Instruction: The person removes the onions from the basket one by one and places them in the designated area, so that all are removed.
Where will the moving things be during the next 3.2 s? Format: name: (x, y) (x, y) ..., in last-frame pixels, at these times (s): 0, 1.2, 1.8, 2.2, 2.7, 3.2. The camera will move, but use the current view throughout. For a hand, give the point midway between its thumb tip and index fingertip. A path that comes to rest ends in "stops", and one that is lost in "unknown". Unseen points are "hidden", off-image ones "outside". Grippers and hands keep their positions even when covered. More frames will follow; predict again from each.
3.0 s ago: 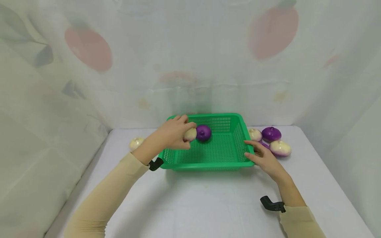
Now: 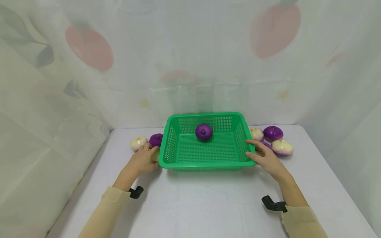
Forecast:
left hand: (154, 157) (160, 135) (175, 126) (184, 123) (195, 123) (201, 124)

